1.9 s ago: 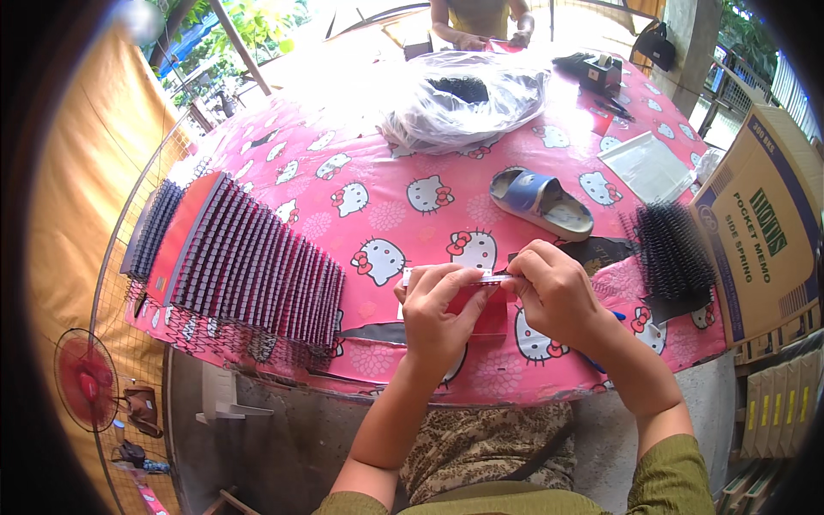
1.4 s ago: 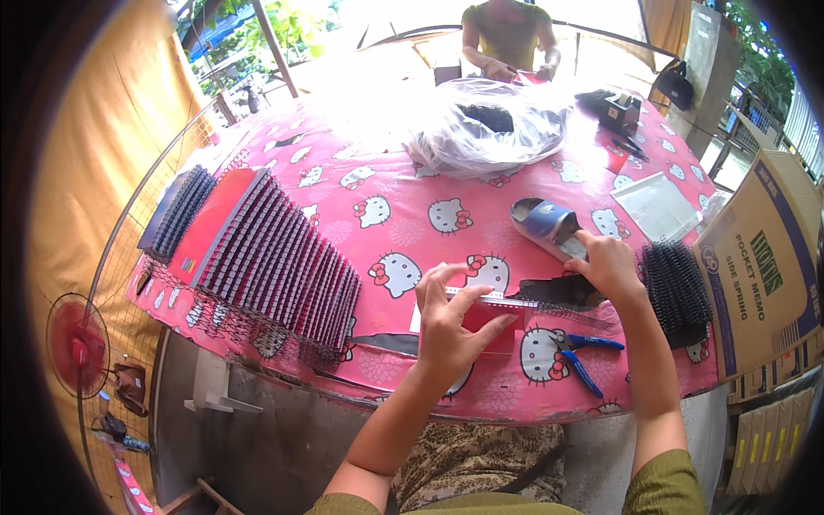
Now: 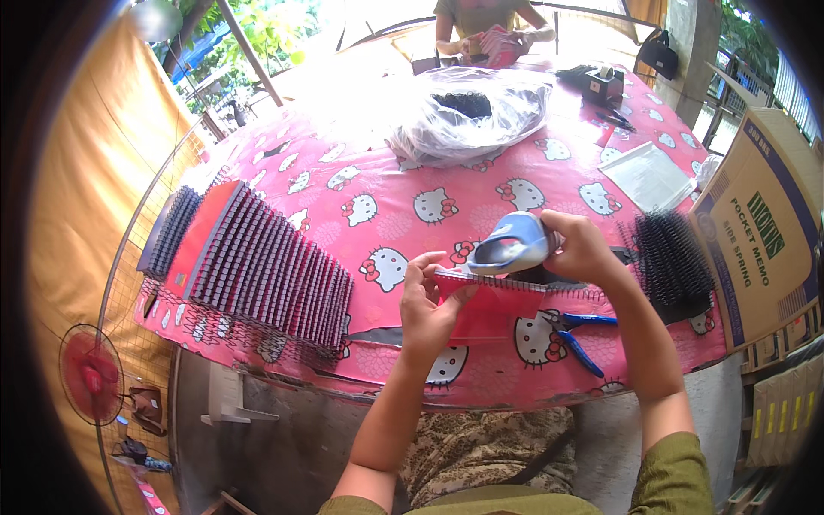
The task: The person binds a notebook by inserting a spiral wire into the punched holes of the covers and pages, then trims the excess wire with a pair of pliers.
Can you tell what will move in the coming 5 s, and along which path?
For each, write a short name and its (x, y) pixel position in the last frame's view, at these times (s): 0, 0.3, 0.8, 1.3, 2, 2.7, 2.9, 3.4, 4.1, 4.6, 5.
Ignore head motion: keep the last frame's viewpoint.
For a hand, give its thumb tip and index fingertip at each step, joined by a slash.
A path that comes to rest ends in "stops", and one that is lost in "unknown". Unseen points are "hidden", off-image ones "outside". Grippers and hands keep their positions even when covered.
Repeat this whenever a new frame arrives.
blue slide sandal: (518, 245) (535, 250) (513, 233) (571, 218) stops
blue-handled pliers: (575, 332) (575, 332) (575, 332) (575, 332) (572, 335) (501, 368) (490, 378) (567, 348) stops
pink pocket notebook: (489, 295) (490, 300) (491, 300) (481, 302) (460, 292) (467, 312) (468, 310) (392, 335) (203, 234) stops
pink pocket notebook: (482, 326) (482, 326) (482, 326) (482, 326) (482, 326) (482, 326) (482, 326) (482, 326) (482, 326) (458, 310) (445, 311)
black spiral wire: (518, 285) (509, 287) (504, 284) (476, 290) (478, 273) (480, 302) (479, 301) (357, 280) (224, 252) (211, 246) (211, 246)
left hand: (472, 285)/(447, 257) (449, 297)/(439, 267) (447, 295)/(441, 273) (455, 301)/(453, 277) (459, 308)/(446, 302) (457, 344)/(452, 344) (456, 343)/(450, 346) (418, 360)/(400, 338) (160, 256)/(187, 260) (320, 403)/(263, 364) (444, 321)/(412, 277)
right hand: (544, 254)/(542, 232) (532, 265)/(526, 240) (550, 243)/(543, 219) (494, 318)/(495, 291) (571, 364)/(594, 321) (497, 385)/(500, 362) (503, 378)/(495, 375) (453, 352)/(388, 322) (233, 170)/(242, 155) (509, 300)/(508, 270) (492, 310)/(500, 287)

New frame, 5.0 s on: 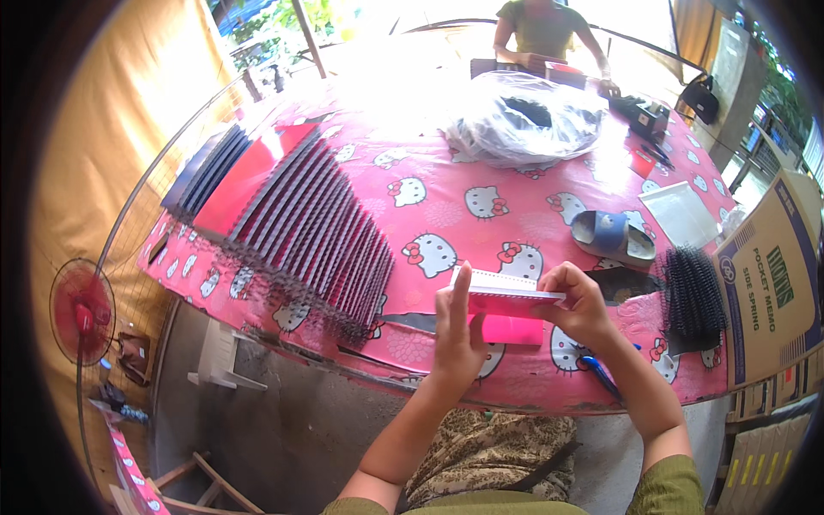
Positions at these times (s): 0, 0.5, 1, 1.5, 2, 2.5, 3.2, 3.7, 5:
blue slide sandal: (613, 239) (613, 239) (613, 239) (613, 239) (613, 239) (613, 239) (612, 236) (605, 275) (555, 267)
pink pocket notebook: (510, 303) (507, 303) (512, 303) (516, 304) (516, 302) (515, 304) (523, 310) stops
black spiral wire: hidden hidden (674, 263) (580, 290) (562, 294) (552, 295) (592, 314) (583, 318) (547, 315)
left hand: (483, 316)/(466, 265) (510, 294)/(511, 280) (518, 295)/(515, 284) (533, 302)/(524, 289) (528, 304)/(523, 288) (524, 306)/(524, 289) (534, 310)/(531, 289) (529, 315)/(503, 297) (490, 299)/(486, 271)
right hand: (531, 312)/(543, 291) (549, 307)/(553, 285) (663, 254)/(664, 243) (566, 302)/(560, 285) (556, 303)/(558, 282) (546, 302)/(557, 288) (629, 260)/(640, 234) (586, 291)/(590, 262) (563, 281)/(569, 259)

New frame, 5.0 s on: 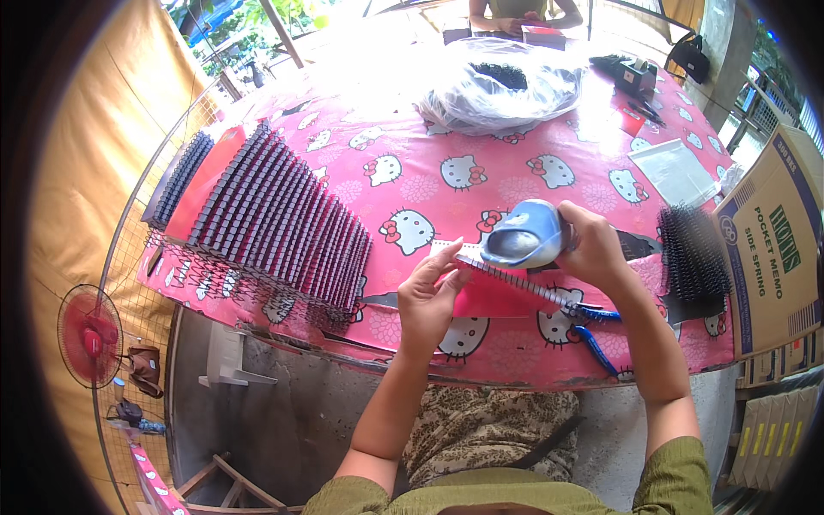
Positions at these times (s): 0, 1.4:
blue slide sandal: (530, 236) (599, 210)
blue-handled pliers: (590, 328) (530, 342)
pink pocket notebook: (505, 286) (483, 290)
black spiral wire: (530, 287) (495, 282)
left hand: (468, 274)/(461, 245) (488, 322)/(472, 317)
right hand: (546, 250)/(550, 226) (530, 363)/(534, 321)

